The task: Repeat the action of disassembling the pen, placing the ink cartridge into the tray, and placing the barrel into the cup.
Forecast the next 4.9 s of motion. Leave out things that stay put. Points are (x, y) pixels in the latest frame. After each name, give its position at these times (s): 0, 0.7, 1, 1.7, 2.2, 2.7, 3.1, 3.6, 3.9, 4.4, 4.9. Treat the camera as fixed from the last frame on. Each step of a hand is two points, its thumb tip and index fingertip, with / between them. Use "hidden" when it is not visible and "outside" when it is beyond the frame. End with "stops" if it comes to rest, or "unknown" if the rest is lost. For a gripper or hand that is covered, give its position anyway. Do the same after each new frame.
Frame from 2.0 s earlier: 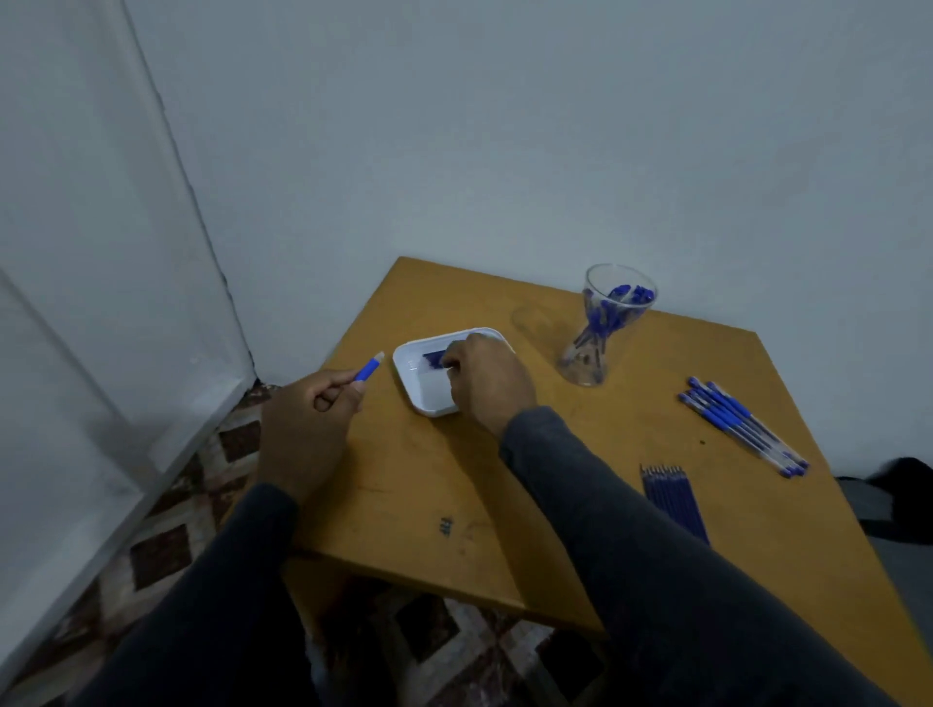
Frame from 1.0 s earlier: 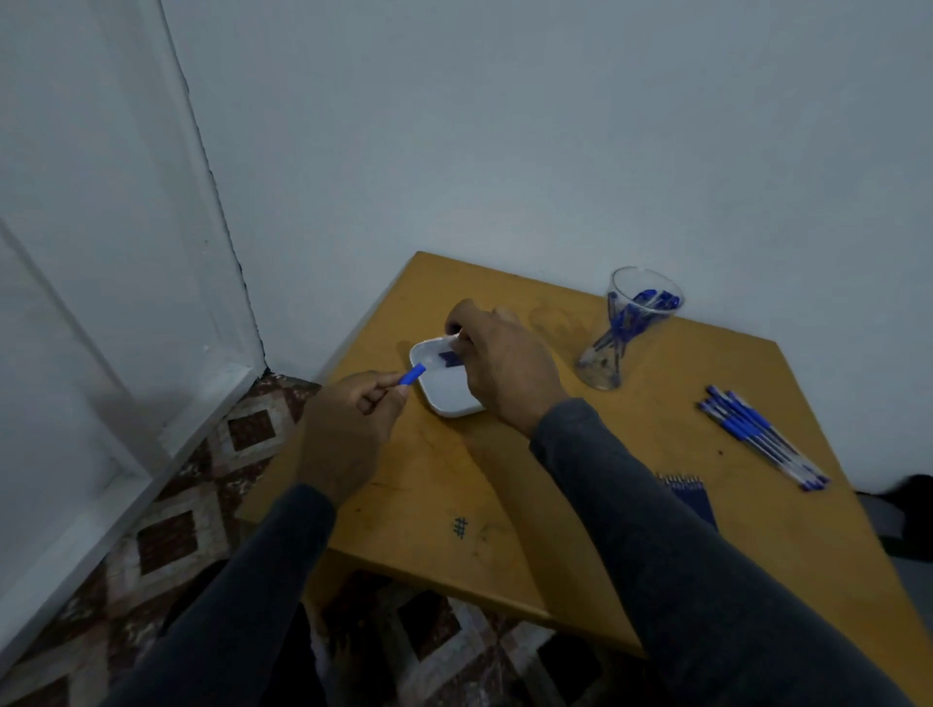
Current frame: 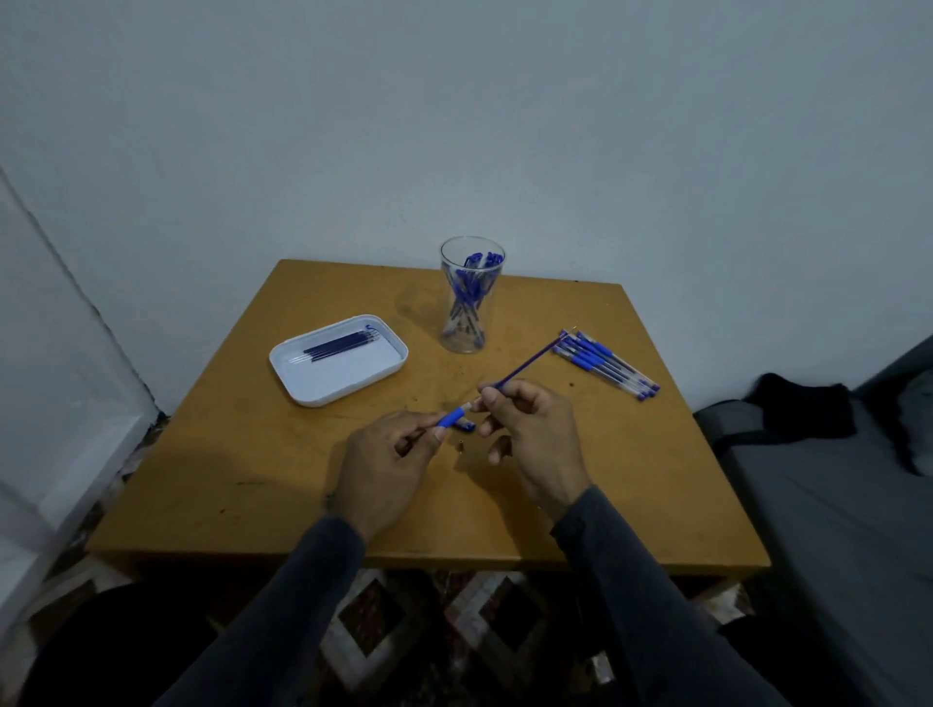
blue ink refill: (519, 369) (516, 372) (509, 379) (466, 401) hidden hidden hidden hidden hidden hidden hidden
small metal pen tip: (459, 446) (459, 446) (459, 446) (459, 446) (473, 410) (480, 405) (472, 415) (475, 414) (474, 418) (463, 404) (453, 390)
left hand: (438, 427)/(446, 407) (440, 432)/(446, 409) (439, 433)/(446, 410) (433, 428)/(438, 406) (438, 432)/(441, 412) (437, 436)/(443, 413) (438, 435)/(444, 415) (440, 436)/(445, 416) (440, 437)/(445, 416) (441, 439)/(450, 418) (423, 420)/(425, 404)
right hand: (489, 393)/(480, 391) (485, 397)/(477, 396) (479, 403)/(468, 411) (491, 413)/(479, 416) (477, 413)/(473, 413) (489, 403)/(479, 398) (477, 397)/(477, 421) (480, 391)/(481, 422) (475, 395)/(476, 423) (474, 412)/(472, 419) (469, 402)/(476, 391)

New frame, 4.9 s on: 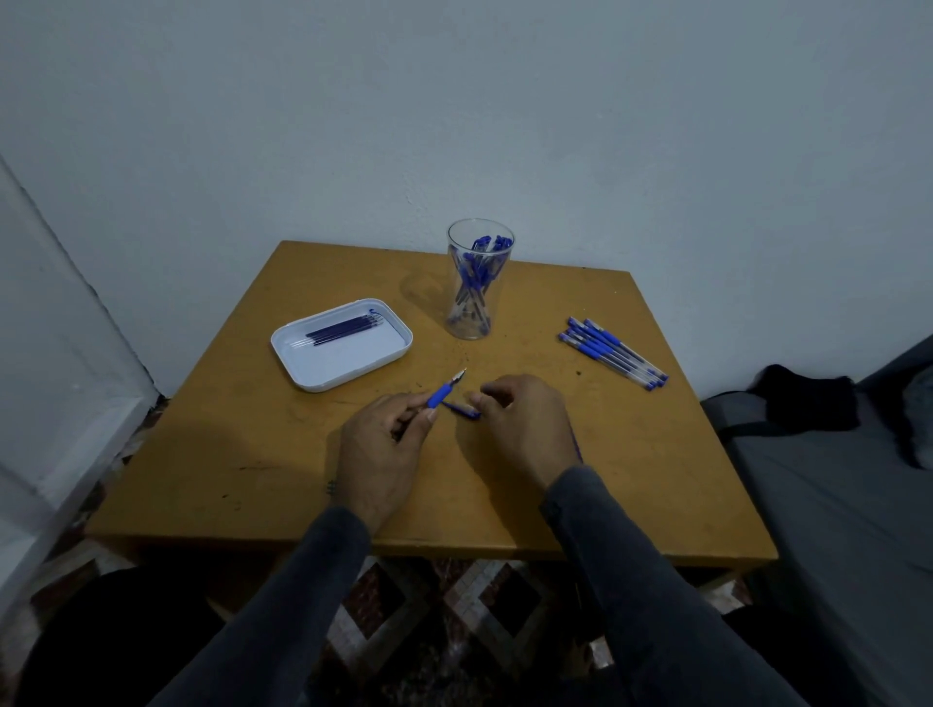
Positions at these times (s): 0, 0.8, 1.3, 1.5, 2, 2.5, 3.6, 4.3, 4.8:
clear pen with blue grip: (432, 404) (440, 411) (442, 413) (443, 414) (441, 415) (492, 323) (477, 262) hidden hidden
clear and blue pen cap: (464, 410) (499, 384) (497, 380) (481, 389) (475, 388) (536, 283) hidden hidden hidden
small metal pen tip: (459, 376) (473, 387) (477, 390) hidden hidden hidden hidden hidden hidden
left hand: (428, 406)/(431, 390) (436, 415)/(437, 390) (439, 418)/(440, 389) (439, 418)/(442, 392) (433, 420)/(441, 397) (449, 397)/(436, 353) (493, 374)/(488, 354) stops
right hand: (476, 389)/(482, 378) (495, 382)/(496, 359) (498, 376)/(505, 361) (481, 389)/(486, 372) (474, 392)/(478, 375) (521, 293)/(541, 270) (489, 219)/(480, 218) (587, 363)/(592, 347) (585, 358)/(594, 338)

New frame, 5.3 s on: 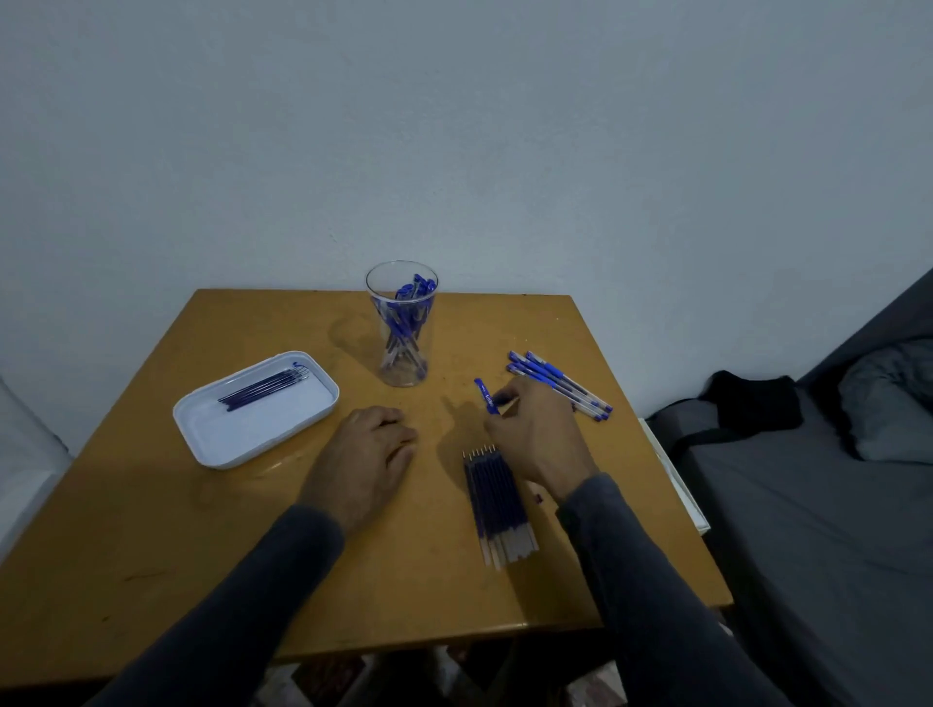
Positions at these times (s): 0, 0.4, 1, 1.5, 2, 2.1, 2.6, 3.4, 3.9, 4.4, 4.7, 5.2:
clear pen with blue grip: (503, 430) (375, 518) (365, 505) (365, 503) (360, 500) (352, 491) (353, 498) (363, 503) (363, 503) (360, 499) (345, 480) (347, 485)
clear and blue pen cap: (483, 388) (404, 456) (389, 475) (390, 483) (405, 469) (399, 467) (381, 499) (355, 519) stops
small metal pen tip: hidden hidden hidden hidden (384, 480) (375, 466) (380, 466) (393, 476) (390, 478) (402, 458) (399, 470) (392, 490)
left hand: (413, 444)/(417, 429) (356, 470)/(372, 454) (369, 508)/(376, 477) (376, 504)/(386, 496) (362, 496)/(381, 486) (355, 489)/(371, 483) (357, 501)/(367, 472) (364, 507)/(374, 480) (362, 507)/(372, 478) (361, 505)/(369, 478) (343, 486)/(349, 461) (346, 491)/(351, 462)
right hand: (490, 410)/(493, 394) (389, 463)/(394, 435) (388, 472)/(389, 461) (392, 471)/(384, 475) (417, 446)/(405, 452) (411, 448)/(399, 454) (394, 477)/(390, 477) (394, 480)/(381, 455) (391, 469)/(395, 471) (408, 459)/(400, 459) (390, 500)/(389, 488) (386, 504)/(389, 482)

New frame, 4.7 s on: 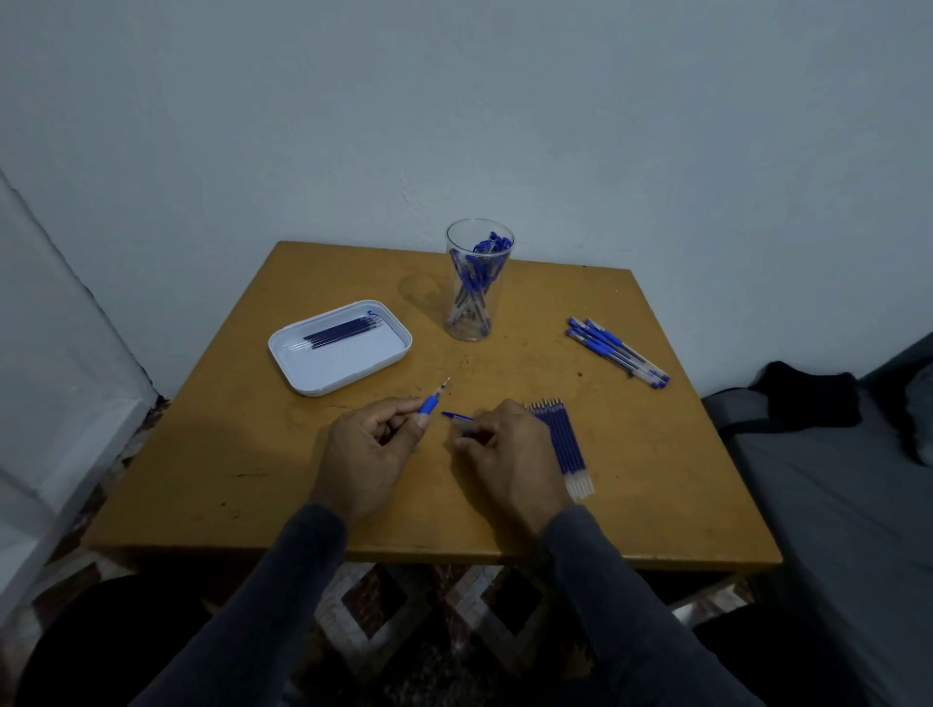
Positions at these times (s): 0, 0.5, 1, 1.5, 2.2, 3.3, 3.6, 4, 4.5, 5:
clear pen with blue grip: (423, 411) (425, 415) (433, 421) (435, 424) (436, 425) (381, 387) (250, 377) (206, 383) (215, 386) (334, 383)
small metal pen tip: (472, 406) (465, 424) (457, 440) stops
blue ink refill: (443, 386) (447, 389) (462, 401) (577, 419) (585, 446) (578, 436) stops
left hand: (421, 416)/(425, 395) (424, 420)/(428, 396) (435, 428)/(439, 403) (428, 429)/(436, 404) (428, 428)/(436, 407) (373, 393)/(381, 377) (240, 382)/(249, 370) (197, 387)/(206, 372) (206, 389)/(212, 368) (325, 390)/(330, 373)
right hand: (460, 434)/(458, 425) (456, 437)/(457, 421) (479, 386)/(463, 394) (576, 377)/(578, 355) (583, 414)/(575, 412) (478, 370)/(476, 365) (362, 347)/(352, 338) (326, 337)/(315, 335) (321, 336)/(312, 334) (415, 341)/(390, 343)

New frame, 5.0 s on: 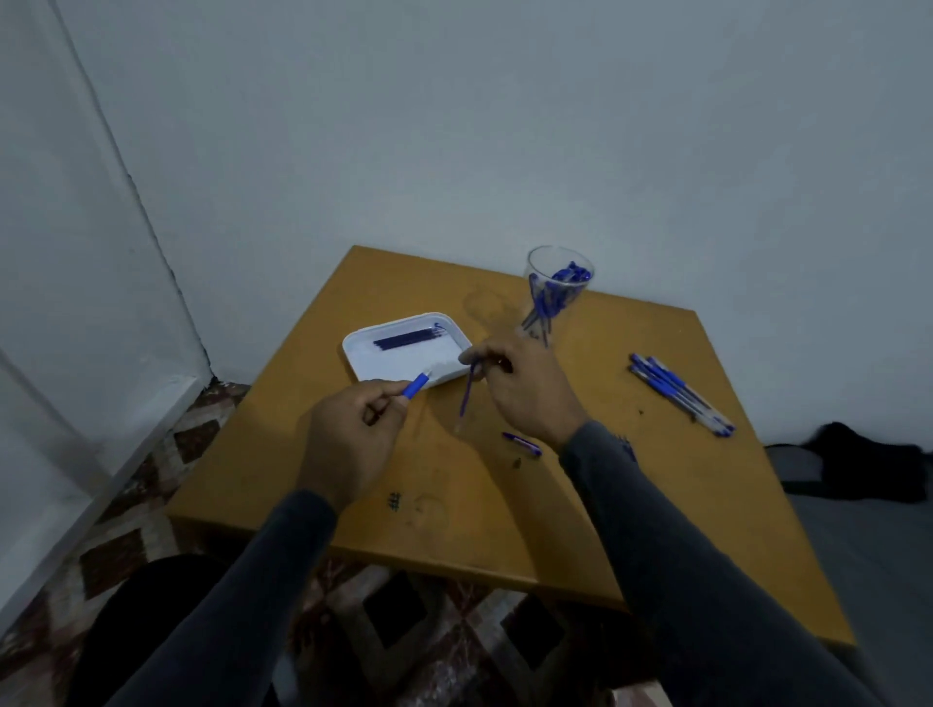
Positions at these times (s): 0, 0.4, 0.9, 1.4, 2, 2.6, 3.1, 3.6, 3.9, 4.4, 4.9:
clear pen with blue grip: (408, 392) (489, 421) (502, 431) (502, 434) (502, 434) (500, 433) (501, 437) (503, 439) (504, 442) (502, 444) (491, 424)
small metal pen tip: (516, 464) (516, 464) (516, 464) (516, 464) (516, 464) (530, 439) (542, 417) (539, 421) (538, 427) (530, 414) (522, 401)
blue ink refill: (466, 394) (564, 368) (594, 386) (593, 387) (563, 399) (531, 413) hidden hidden hidden hidden hidden
left hand: (400, 398)/(404, 381) (483, 425)/(492, 404) (498, 436)/(508, 414) (494, 438)/(505, 414) (496, 438)/(505, 415) (492, 436)/(503, 412) (494, 440)/(507, 418) (496, 443)/(511, 419) (496, 444)/(511, 422) (497, 445)/(513, 425) (486, 428)/(495, 405)
right hand: (490, 361)/(464, 359) (553, 387)/(546, 388) (573, 391)/(564, 403) (567, 396)/(557, 406) (547, 399)/(543, 415) (510, 454)/(515, 444) (555, 411)/(550, 408) (553, 393)/(548, 444) (545, 408)/(546, 443) (535, 424)/(542, 439) (522, 440)/(527, 436)

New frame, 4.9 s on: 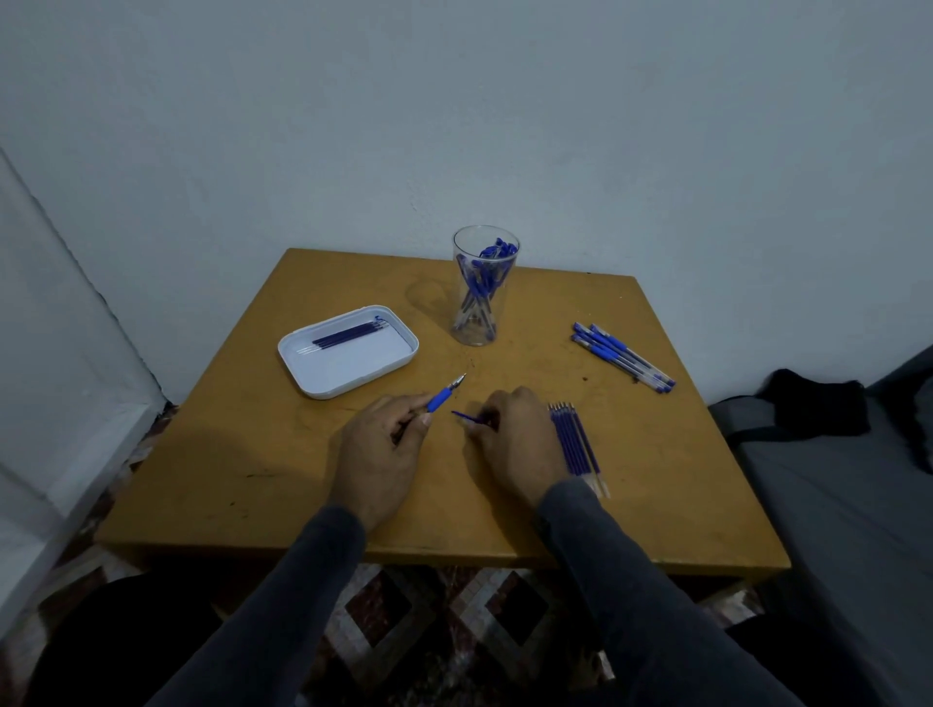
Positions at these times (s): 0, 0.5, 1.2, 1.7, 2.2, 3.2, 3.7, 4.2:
clear pen with blue grip: (430, 407) (439, 418) (444, 425) (450, 406) (523, 222) hidden hidden hidden
clear and blue pen cap: (474, 420) (500, 374) (482, 398) (486, 373) (571, 178) hidden hidden hidden
small metal pen tip: (458, 380) (472, 396) hidden hidden hidden hidden hidden hidden
left hand: (425, 411)/(432, 387) (435, 421)/(438, 391) (436, 428)/(445, 402) (440, 423)/(445, 396) (482, 381)/(481, 351) (487, 382)/(489, 366) stops
right hand: (467, 419)/(472, 415) (496, 382)/(492, 370) (476, 405)/(471, 383) (475, 387)/(479, 351) (555, 206)/(569, 172) (566, 273)/(560, 267) (605, 370)/(615, 358) (604, 369)/(613, 357)

